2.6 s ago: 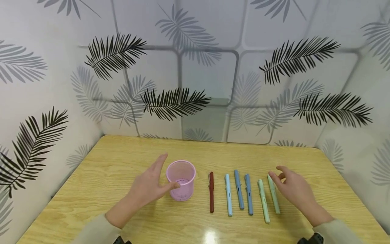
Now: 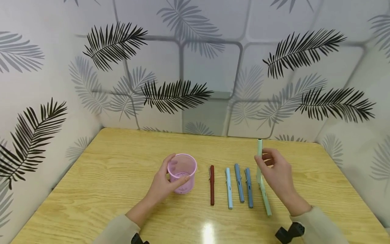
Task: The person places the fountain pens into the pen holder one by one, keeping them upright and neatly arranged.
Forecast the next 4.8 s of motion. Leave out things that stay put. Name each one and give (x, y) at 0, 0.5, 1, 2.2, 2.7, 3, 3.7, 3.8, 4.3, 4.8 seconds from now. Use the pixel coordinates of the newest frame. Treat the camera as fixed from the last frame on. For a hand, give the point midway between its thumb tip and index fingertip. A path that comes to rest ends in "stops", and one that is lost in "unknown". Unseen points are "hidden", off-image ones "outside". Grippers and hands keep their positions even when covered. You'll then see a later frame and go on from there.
light green fountain pen: (259, 161) (242, 156) (225, 151) (198, 154) (188, 167) stops
right hand: (254, 152) (239, 149) (223, 146) (199, 146) (199, 150) (202, 152) (220, 153) (222, 153) (232, 155) (243, 157)

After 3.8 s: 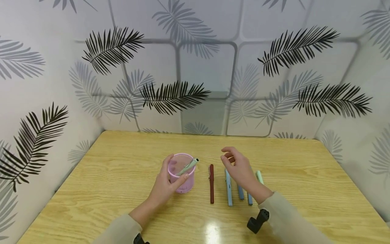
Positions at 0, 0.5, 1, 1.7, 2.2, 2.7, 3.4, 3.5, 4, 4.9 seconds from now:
light green fountain pen: (260, 179) (260, 179) (260, 179) (260, 179) (260, 179) (258, 192) (258, 193) (258, 192) (261, 191) (261, 178)
right hand: (220, 151) (230, 153) (241, 155) (254, 163) (257, 170) (256, 175) (257, 177) (258, 176) (261, 174) (263, 159)

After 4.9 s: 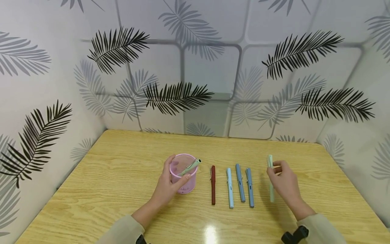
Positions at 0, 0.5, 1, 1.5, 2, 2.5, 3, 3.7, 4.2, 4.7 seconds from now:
light green fountain pen: (271, 178) (267, 173) (258, 169) (245, 164) (232, 158) (218, 155) (207, 151) (198, 157) (190, 164) (190, 164)
right hand: (265, 161) (262, 158) (255, 156) (243, 153) (233, 149) (218, 145) (209, 142) (201, 148) (200, 154) (206, 155)

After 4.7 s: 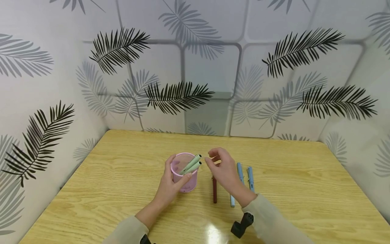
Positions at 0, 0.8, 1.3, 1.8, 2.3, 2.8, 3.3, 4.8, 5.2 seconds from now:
right hand: (207, 154) (216, 155) (224, 158) (231, 159) (239, 163) (245, 168) (247, 171) (248, 175) (250, 173)

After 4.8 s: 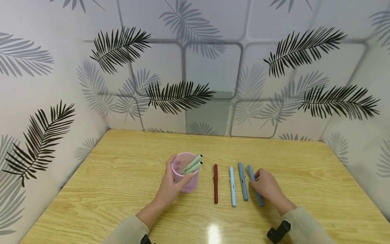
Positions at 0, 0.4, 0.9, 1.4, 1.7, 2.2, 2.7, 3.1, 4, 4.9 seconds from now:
dark blue fountain pen: (255, 186) (257, 183) (257, 177) (250, 172) (246, 167) (237, 161) (224, 152) (212, 151) (200, 155) (194, 168)
right hand: (250, 175) (251, 173) (251, 167) (245, 162) (241, 159) (234, 153) (223, 146) (212, 146) (201, 151) (202, 157)

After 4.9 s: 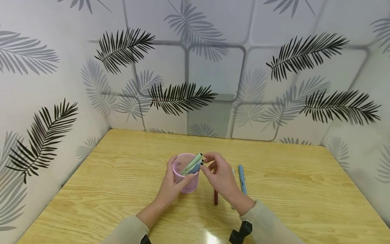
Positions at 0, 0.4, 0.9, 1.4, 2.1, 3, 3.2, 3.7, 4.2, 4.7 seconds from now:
right hand: (203, 158) (206, 158) (212, 158) (218, 160) (228, 163) (238, 168) (239, 169) (239, 171) stops

